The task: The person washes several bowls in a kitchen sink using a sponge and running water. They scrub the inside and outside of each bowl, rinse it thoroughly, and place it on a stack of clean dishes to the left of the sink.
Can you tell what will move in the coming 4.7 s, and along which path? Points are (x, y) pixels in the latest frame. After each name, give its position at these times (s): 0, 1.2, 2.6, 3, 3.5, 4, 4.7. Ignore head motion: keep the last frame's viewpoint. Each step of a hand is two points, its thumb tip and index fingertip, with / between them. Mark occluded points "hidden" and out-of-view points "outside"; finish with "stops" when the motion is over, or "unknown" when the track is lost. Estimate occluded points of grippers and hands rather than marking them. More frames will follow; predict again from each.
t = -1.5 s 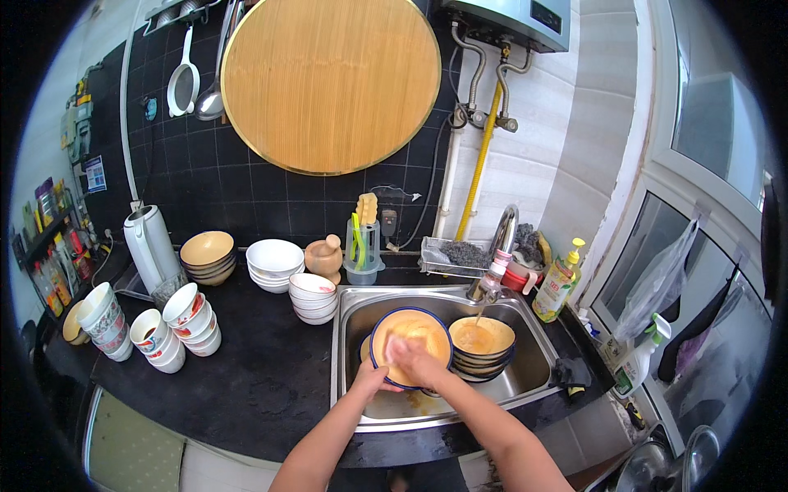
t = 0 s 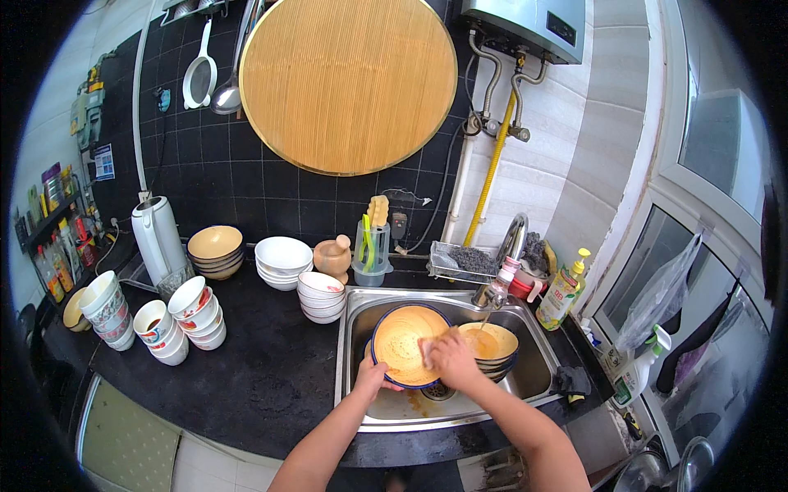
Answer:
yellow bowl with blue rim: (410, 346) (409, 351) (419, 357) (412, 342) (465, 327) (489, 337) (487, 337)
pinkish-brown sponge cloth: (428, 352) (425, 375) hidden (493, 334) (518, 346) (525, 344) (528, 337)
left hand: (389, 365)/(389, 348) (376, 357)/(384, 359) (380, 369)/(385, 359) (373, 363)/(377, 356) (424, 331)/(426, 344) (455, 338)/(445, 347) (369, 376)/(366, 379)
right hand: (436, 361)/(431, 349) (429, 379)/(427, 369) (435, 344)/(423, 343) (503, 337)/(503, 331) (523, 350)/(527, 348) (522, 348)/(529, 348) (526, 345)/(536, 341)

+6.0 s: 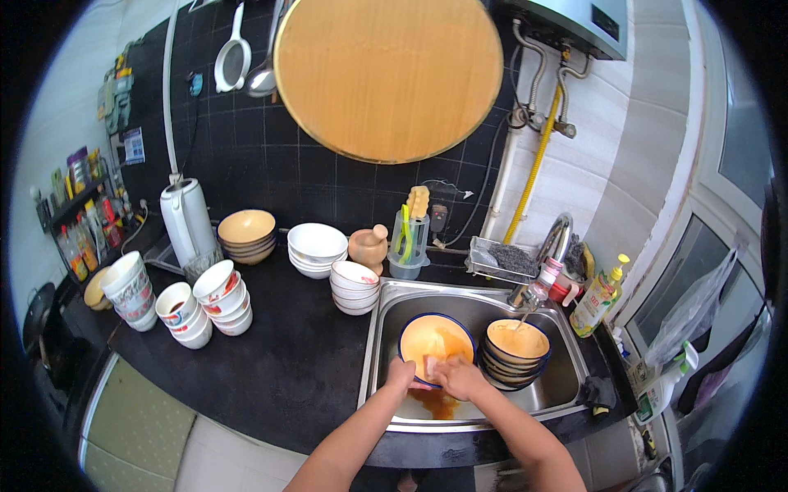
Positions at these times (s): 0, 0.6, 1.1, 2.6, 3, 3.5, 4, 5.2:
yellow bowl with blue rim: (436, 348) (450, 348) (453, 349) (457, 366) (445, 351) (436, 333) (443, 344) (415, 360)
pinkish-brown sponge cloth: (436, 367) (457, 330) (459, 324) (471, 342) (486, 320) (432, 348) (477, 318) (502, 344)
left hand: (416, 364)/(417, 353) (424, 366)/(430, 354) (426, 364)/(429, 350) (423, 365)/(426, 369) (416, 365)/(422, 368) (409, 363)/(421, 363) (416, 365)/(432, 369) (396, 370)/(396, 373)
right hand: (437, 378)/(439, 372) (457, 345)/(456, 340) (467, 327)/(464, 320) (480, 333)/(481, 317) (500, 317)/(491, 313) (435, 357)/(455, 331) (481, 316)/(463, 317) (498, 350)/(505, 352)

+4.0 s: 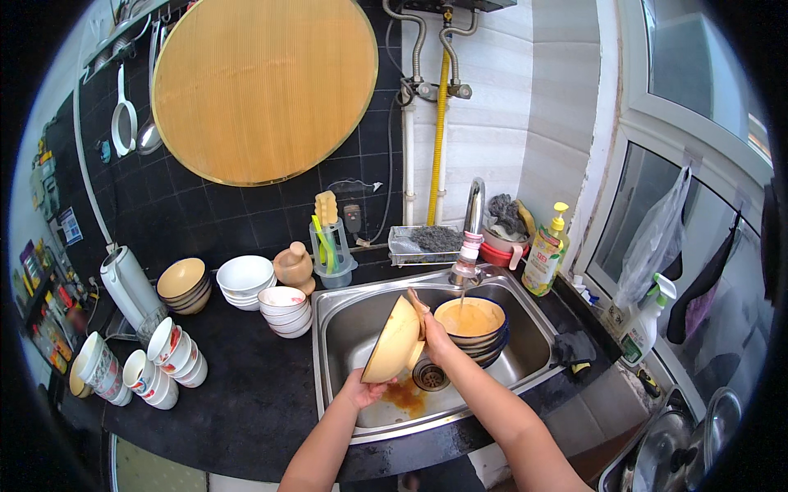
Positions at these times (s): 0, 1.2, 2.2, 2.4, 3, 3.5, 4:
yellow bowl with blue rim: (395, 341) (384, 361) stops
pinkish-brown sponge cloth: (419, 307) (455, 327) (462, 322) stops
dark grey rag: (574, 348) (574, 348) (569, 355) (501, 393) (358, 440) (571, 352) (580, 350)
left hand: (372, 369)/(390, 369) (359, 378)/(362, 379) (369, 369)/(354, 365) (369, 366)/(353, 357) (326, 361)/(313, 347) (371, 364)/(371, 359) (420, 355)/(422, 353)
right hand: (423, 305)/(407, 310) (453, 334)/(462, 333) (543, 367)/(551, 358) (476, 406)/(479, 398) (359, 461)/(344, 458) (560, 359)/(557, 359) (456, 342)/(468, 318)

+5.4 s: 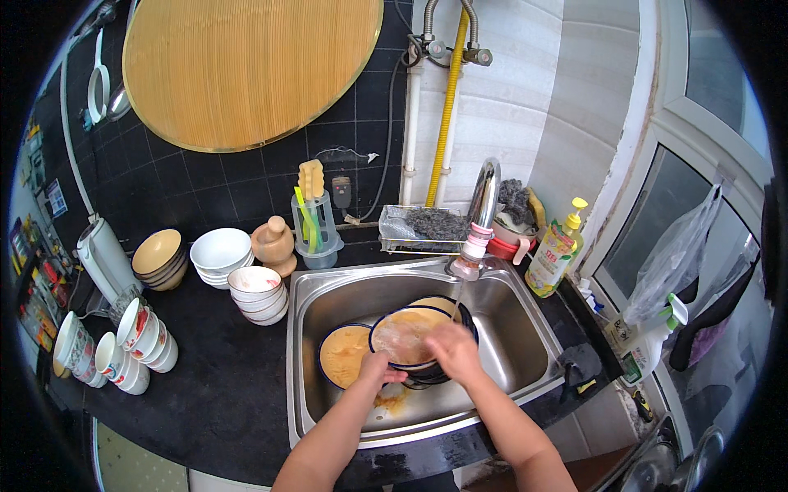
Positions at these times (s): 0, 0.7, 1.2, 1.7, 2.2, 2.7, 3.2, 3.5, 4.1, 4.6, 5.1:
yellow bowl with blue rim: (410, 337) (404, 338) (402, 338) (391, 338) (384, 330) (399, 324) (409, 311) (428, 314) (396, 311) stops
stack of yellow bowls: (433, 358) (437, 353) (437, 352) (426, 354) (423, 360) (419, 371) stops
yellow bowl with blue rim: hidden hidden hidden hidden hidden hidden hidden hidden (457, 361) (449, 354) (475, 332)
left hand: (390, 354)/(397, 356) (377, 355)/(379, 344) (372, 345)/(374, 333) (362, 339)/(354, 317) (351, 331)/(343, 306) (360, 334)/(352, 302) (366, 333)/(367, 313) (395, 326)/(395, 319) (377, 341)/(390, 336) stops
right hand: (431, 343)/(430, 338) (453, 338)/(473, 323) (458, 335)/(460, 317) (428, 344)/(442, 319) (454, 331)/(456, 315) (425, 350)/(422, 334) (451, 320)/(451, 307) (462, 323)/(455, 318) (449, 361)/(465, 341) (449, 348)/(465, 326) (492, 327)/(496, 321)

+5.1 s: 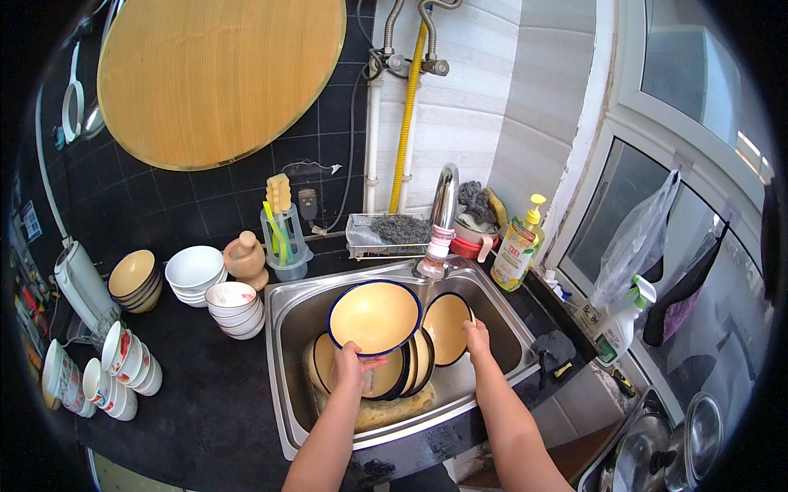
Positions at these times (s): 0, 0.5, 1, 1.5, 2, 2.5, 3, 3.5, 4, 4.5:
yellow bowl with blue rim: (374, 317) (372, 319) (370, 317) (368, 318) (395, 324) (405, 328) (410, 324) (409, 329) (398, 324) (404, 308)
stack of yellow bowls: (401, 368) (401, 368) (399, 369) (413, 357) (421, 366) (411, 375) stops
yellow bowl with blue rim: (447, 328) (453, 330) (466, 328) stops
left hand: (358, 345)/(370, 341) (356, 347)/(367, 341) (355, 346)/(367, 341) (354, 347)/(366, 341) (374, 346)/(363, 327) (381, 360)/(378, 337) (384, 354)/(376, 327) (376, 348)/(372, 320) (379, 339)/(351, 315) (424, 366)/(418, 336)
right hand: (464, 324)/(467, 318) (452, 326)/(466, 313) (424, 349)/(432, 348) (446, 340)/(448, 340) (455, 320)/(459, 315) (394, 354)/(389, 328) (401, 359)/(389, 334) (435, 314)/(445, 298) (435, 328)/(432, 315) (442, 323)/(446, 302)

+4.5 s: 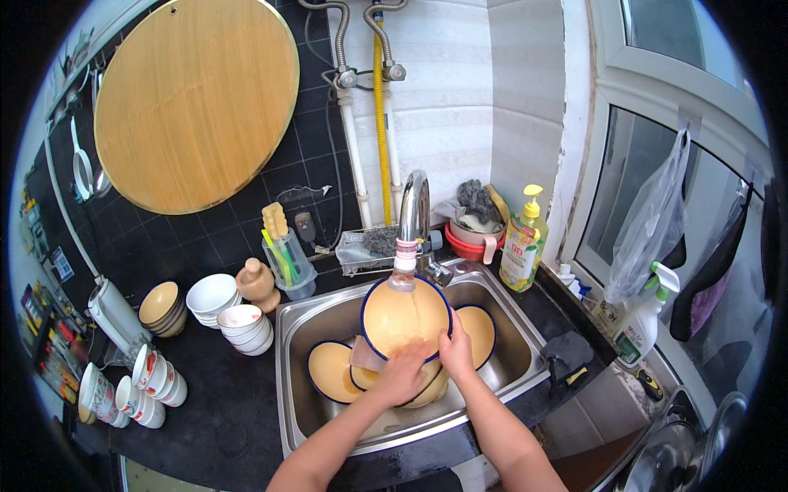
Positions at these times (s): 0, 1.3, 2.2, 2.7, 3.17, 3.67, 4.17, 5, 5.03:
yellow bowl with blue rim: (405, 319) (395, 325) (416, 321) (418, 313) (401, 328) (416, 328) (428, 322) (420, 328) (418, 329)
left hand: (429, 375)/(423, 345) (373, 307)/(385, 312) (386, 291)/(391, 291) (396, 316)/(375, 289) (362, 320)/(361, 317) (375, 331)/(385, 323) (432, 332)/(408, 305) (397, 311)/(384, 302) (392, 309)/(383, 303)
right hand: (444, 331)/(448, 309) (392, 300)/(429, 279) (461, 299)/(450, 303) (467, 304)/(451, 303) (446, 320)/(435, 314) (457, 328)/(448, 318) (463, 325)/(453, 317) (457, 326)/(447, 316) (456, 326)/(446, 316)

